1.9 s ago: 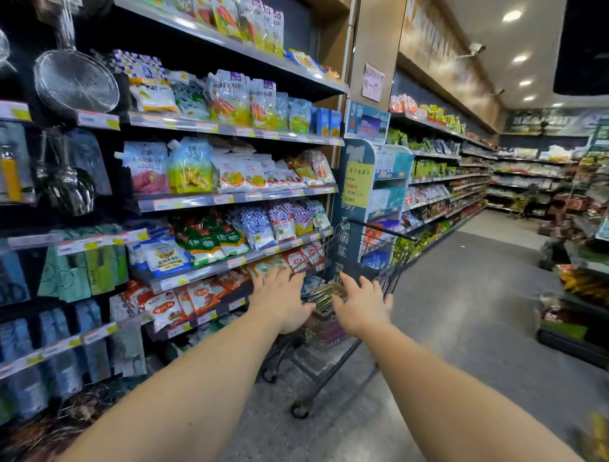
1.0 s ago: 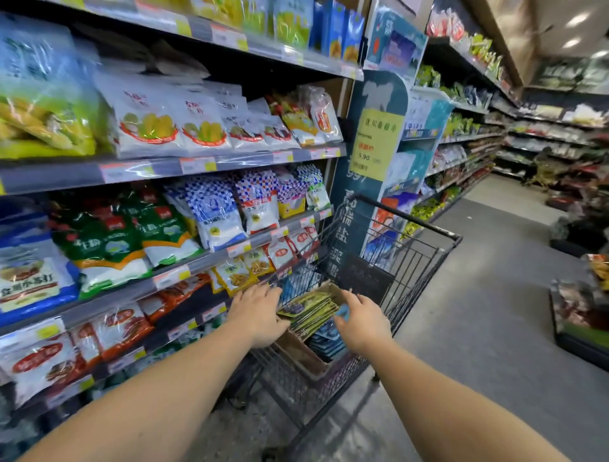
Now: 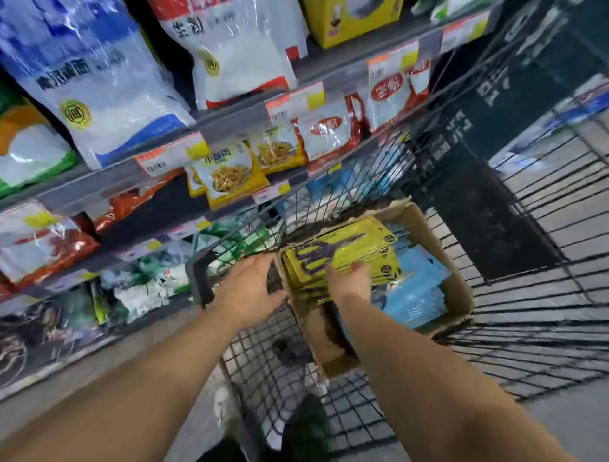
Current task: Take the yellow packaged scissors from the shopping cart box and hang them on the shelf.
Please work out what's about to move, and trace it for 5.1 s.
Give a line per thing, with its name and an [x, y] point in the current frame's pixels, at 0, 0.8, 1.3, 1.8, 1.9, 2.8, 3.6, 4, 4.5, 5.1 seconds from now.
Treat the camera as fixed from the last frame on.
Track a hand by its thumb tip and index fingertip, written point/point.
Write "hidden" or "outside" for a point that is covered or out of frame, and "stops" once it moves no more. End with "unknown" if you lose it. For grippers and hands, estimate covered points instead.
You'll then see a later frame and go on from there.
yellow packaged scissors: [337, 251] [310, 267] [280, 262] [281, 269] [280, 276] outside hidden hidden outside outside
yellow packaged scissors: hidden [365, 246] [344, 247] [345, 274] [353, 285] outside hidden outside outside outside
left hand: [288, 287]/[273, 250] [301, 288]/[278, 267] [261, 289]/[248, 270] [265, 293]/[257, 277] [264, 299]/[257, 282] outside unknown
right hand: [329, 265]/[354, 266] [317, 306]/[318, 307] [309, 265]/[322, 276] [336, 301]/[354, 296] [344, 316]/[357, 309] outside unknown

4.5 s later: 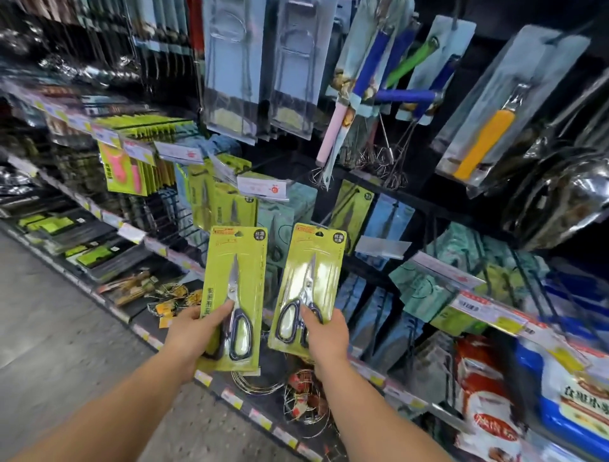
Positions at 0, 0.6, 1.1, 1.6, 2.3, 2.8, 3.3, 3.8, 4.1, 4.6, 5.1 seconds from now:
yellow packaged scissors: [233, 298] [247, 291] [261, 290] [298, 281] [316, 271] [318, 250] stops
yellow packaged scissors: [308, 291] [316, 272] [334, 226] [334, 226] [334, 226] hidden hidden hidden hidden hidden hidden
left hand: [232, 300]/[224, 308] [246, 286]/[228, 294] [251, 297]/[248, 296] [286, 289]/[280, 287] [300, 296]/[289, 283] [347, 346]/[352, 313] outside outside outside outside outside
right hand: [306, 301]/[336, 303] [311, 293]/[325, 306] [323, 292]/[338, 297] [293, 305]/[294, 299] [312, 298]/[321, 291] [362, 357]/[390, 340] outside unknown

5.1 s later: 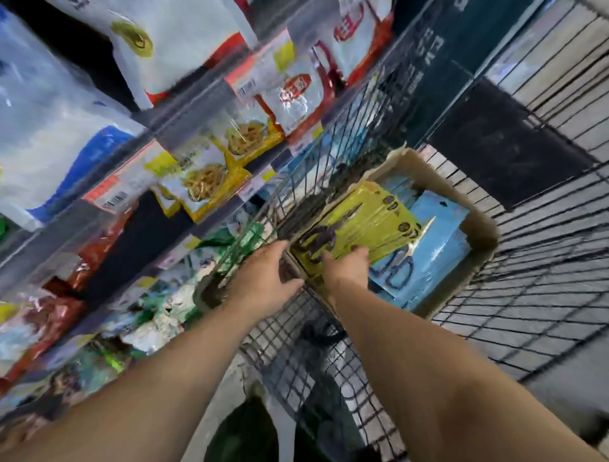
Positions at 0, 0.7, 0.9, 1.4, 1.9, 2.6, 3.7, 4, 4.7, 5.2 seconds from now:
yellow packaged scissors: [338, 227] [356, 232] [332, 231] [303, 229] [299, 241] [245, 328] outside hidden outside outside
yellow packaged scissors: hidden hidden hidden [371, 230] [356, 237] [305, 457] outside hidden hidden outside
left hand: [303, 276]/[285, 237] [329, 258]/[304, 231] [317, 252]/[302, 235] [288, 255]/[267, 232] [286, 264]/[269, 241] [236, 344]/[217, 322] outside unknown
right hand: [327, 251]/[350, 251] [346, 276]/[360, 264] [326, 274]/[338, 265] [327, 241]/[347, 245] [351, 260]/[351, 262] [363, 412]/[354, 383] outside outside outside outside

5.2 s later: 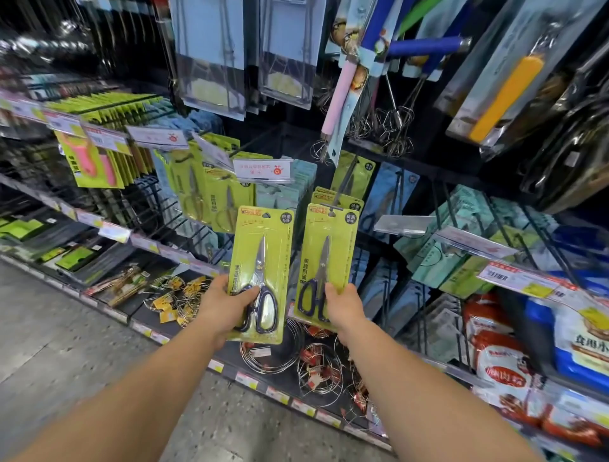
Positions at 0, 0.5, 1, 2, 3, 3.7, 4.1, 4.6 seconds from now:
yellow packaged scissors: [260, 274] [273, 278] [313, 272] [325, 238] hidden hidden hidden hidden
yellow packaged scissors: [324, 266] [329, 234] [329, 234] hidden hidden hidden hidden hidden
left hand: [258, 289]/[249, 282] [271, 292]/[262, 284] [305, 288]/[298, 277] [333, 305]/[314, 274] outside outside outside outside
right hand: [332, 281]/[341, 284] [318, 291]/[314, 296] [321, 293]/[324, 288] [358, 313]/[379, 291] outside outside outside outside

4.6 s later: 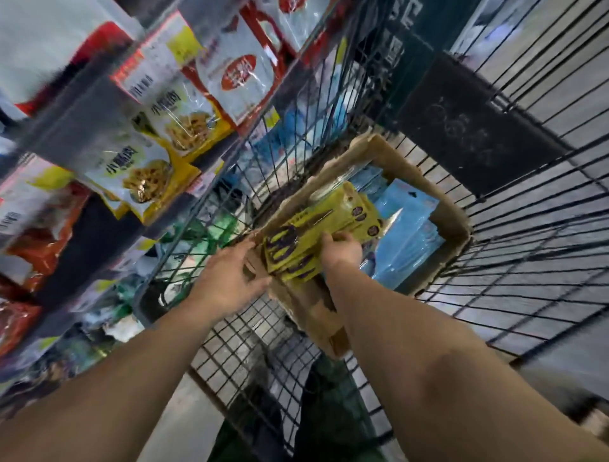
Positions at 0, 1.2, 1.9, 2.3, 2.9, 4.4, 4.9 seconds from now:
yellow packaged scissors: [309, 229] [250, 270] [208, 315] [131, 384] outside outside outside
yellow packaged scissors: hidden [321, 232] [272, 407] outside hidden hidden hidden
left hand: [273, 277]/[251, 238] [239, 244]/[228, 243] [182, 285]/[182, 268] [72, 372]/[104, 334] outside outside outside
right hand: [327, 232]/[331, 236] [341, 225]/[342, 230] [377, 318]/[367, 309] [271, 455]/[251, 435] outside outside outside

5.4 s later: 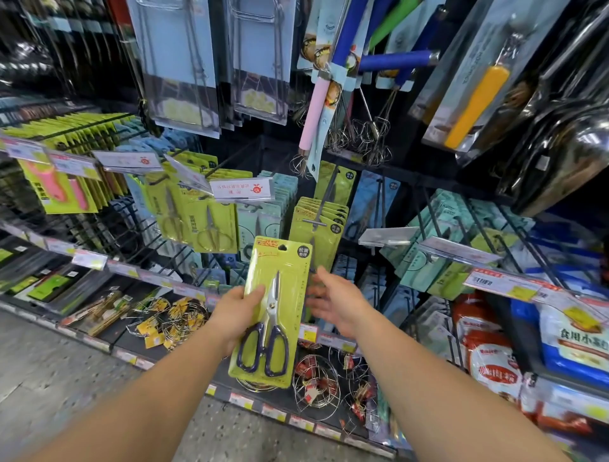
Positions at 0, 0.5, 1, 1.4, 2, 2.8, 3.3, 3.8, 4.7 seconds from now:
yellow packaged scissors: [272, 311] [302, 290] [309, 270] [309, 254] hidden hidden hidden hidden hidden
left hand: [262, 282]/[245, 284] [291, 262]/[279, 266] [296, 261]/[287, 267] [323, 290]/[299, 284] outside outside outside outside outside
right hand: [317, 271]/[308, 280] [323, 269]/[319, 273] [325, 265]/[322, 267] [360, 299]/[374, 287] outside outside outside outside outside

